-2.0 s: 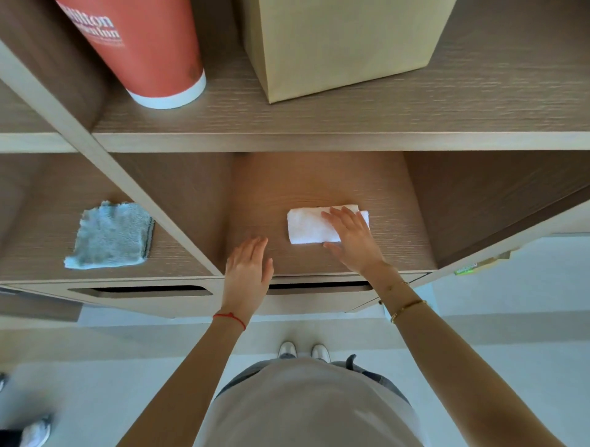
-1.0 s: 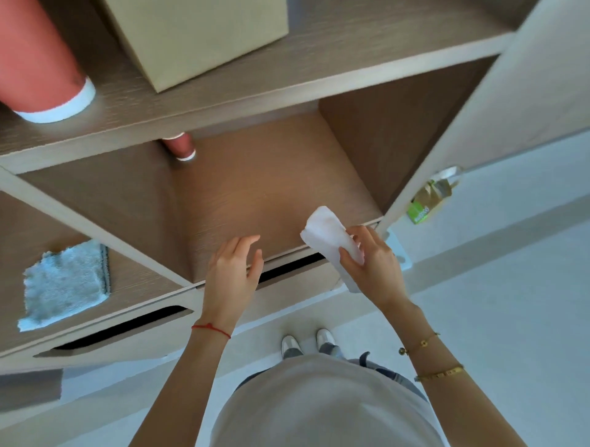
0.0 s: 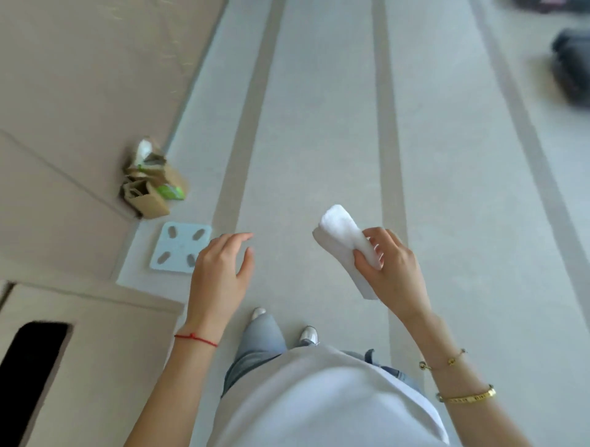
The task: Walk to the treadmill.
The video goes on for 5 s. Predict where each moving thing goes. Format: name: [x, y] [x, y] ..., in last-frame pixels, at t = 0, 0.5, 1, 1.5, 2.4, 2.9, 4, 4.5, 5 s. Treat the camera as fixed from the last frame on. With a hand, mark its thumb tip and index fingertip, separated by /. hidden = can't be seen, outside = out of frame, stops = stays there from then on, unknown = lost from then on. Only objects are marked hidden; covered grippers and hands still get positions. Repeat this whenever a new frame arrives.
white towel: [348, 247] [473, 193] [561, 123] outside outside outside outside outside outside
left hand: [245, 250]/[248, 239] [394, 152]/[399, 147] [493, 82]/[497, 81] outside outside outside outside outside outside
right hand: [358, 252]/[362, 241] [478, 201]/[484, 196] [566, 131]/[573, 130] outside outside outside outside outside outside

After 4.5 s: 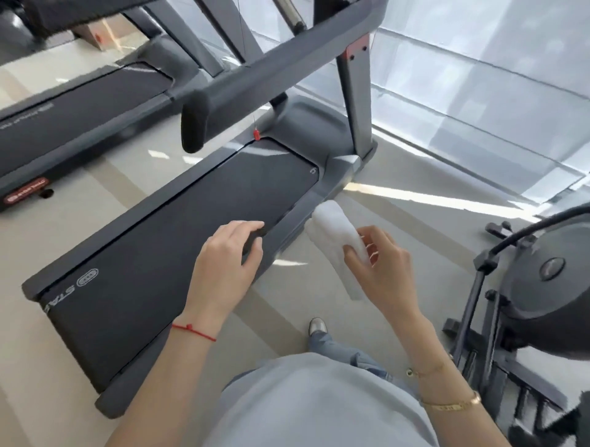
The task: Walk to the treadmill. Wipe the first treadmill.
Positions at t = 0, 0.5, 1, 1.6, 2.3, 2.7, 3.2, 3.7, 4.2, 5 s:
white towel: [337, 244] [306, 106] [241, 52] [231, 68] [240, 71] [226, 80] [238, 73] [280, 51] [272, 51] [222, 82]
left hand: [256, 240]/[261, 226] [236, 121]/[234, 111] [202, 87]/[193, 78] [195, 88]/[190, 89] [194, 89]/[191, 90] [195, 90]/[191, 89] [208, 83]/[205, 82] [256, 54]/[256, 57] [243, 61]/[241, 65] [194, 90]/[188, 88]
right hand: [350, 250]/[354, 241] [316, 103]/[320, 100] [242, 54]/[249, 47] [224, 55]/[227, 70] [232, 61]/[227, 63] [221, 70]/[214, 71] [234, 60]/[228, 62] [276, 36]/[271, 43] [270, 35]/[266, 50] [214, 70]/[203, 70]

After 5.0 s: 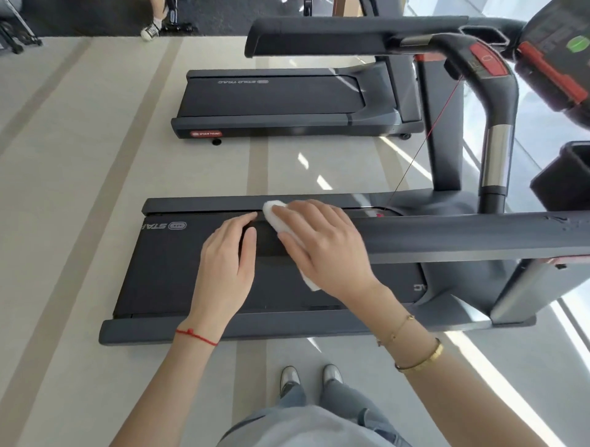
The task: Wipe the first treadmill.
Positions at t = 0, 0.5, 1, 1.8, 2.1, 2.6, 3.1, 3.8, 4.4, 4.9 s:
white towel: [291, 238] [304, 236] [299, 237] [394, 236] [462, 235] [531, 235] [575, 235] outside outside outside
left hand: [249, 230]/[257, 215] [248, 232]/[256, 216] [249, 232]/[256, 217] [307, 227]/[309, 218] [387, 224]/[384, 218] [495, 223]/[485, 216] [507, 221]/[499, 216] [507, 224]/[501, 215] outside/[583, 175] outside/[572, 153]
right hand: [288, 224]/[283, 209] [301, 221]/[297, 208] [294, 227]/[293, 210] [395, 205]/[385, 213] [461, 219]/[453, 204] [534, 222]/[520, 207] [580, 222]/[564, 205] outside outside outside/[578, 135]

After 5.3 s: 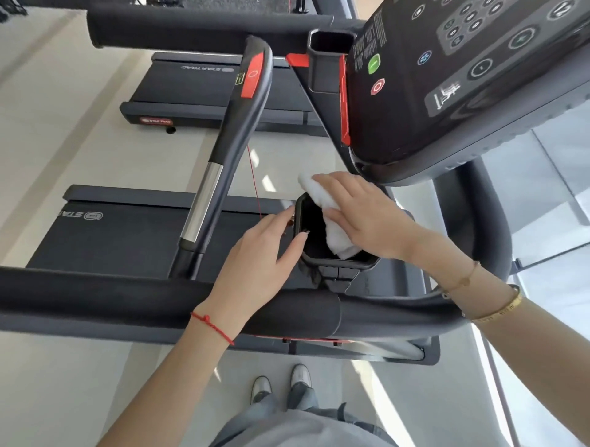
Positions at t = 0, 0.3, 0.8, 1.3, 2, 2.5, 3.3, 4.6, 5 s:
white towel: [332, 217] [338, 214] [358, 231] [357, 229] [317, 217] [344, 218] [359, 229] [353, 221] [351, 222]
right hand: [328, 207]/[319, 176] [342, 201]/[338, 170] [360, 214]/[370, 185] [356, 218]/[367, 190] [318, 224]/[309, 186] [342, 218]/[348, 183] [364, 207]/[384, 218] [355, 212]/[361, 186] [357, 209]/[372, 206]

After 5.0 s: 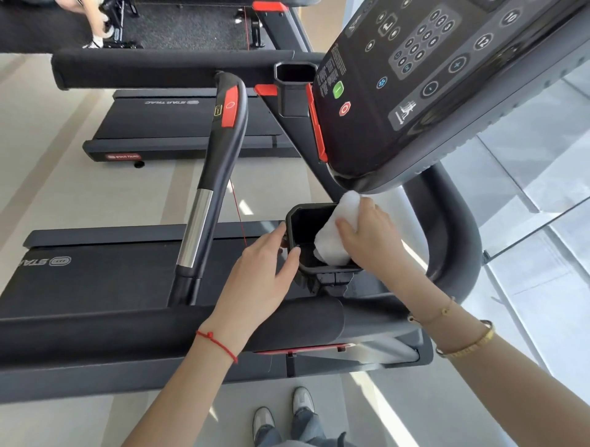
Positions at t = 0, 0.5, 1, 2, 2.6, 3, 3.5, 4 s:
white towel: [337, 230] [369, 246] [334, 290] [332, 235] [304, 230] [331, 229] [327, 230] [321, 226]
left hand: [298, 247]/[297, 218] [296, 246]/[292, 217] [284, 238]/[290, 216] [290, 245]/[297, 218] stops
right hand: [341, 218]/[354, 214] [374, 226]/[362, 193] [306, 275]/[301, 255] [325, 219]/[316, 192] [296, 218]/[287, 195] [336, 233]/[337, 203] [327, 230]/[323, 196] [318, 219]/[308, 193]

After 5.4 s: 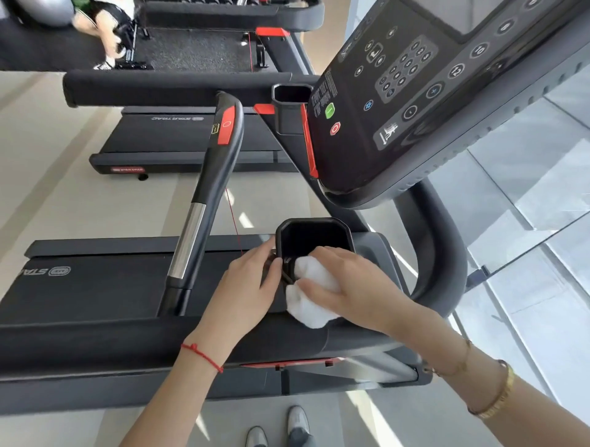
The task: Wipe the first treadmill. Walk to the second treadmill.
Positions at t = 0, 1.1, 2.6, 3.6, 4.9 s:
white towel: [313, 290] [136, 356] outside outside outside
left hand: [279, 259]/[288, 233] [42, 337]/[67, 321] outside outside unknown
right hand: [299, 281]/[312, 274] [122, 344]/[144, 328] outside outside outside

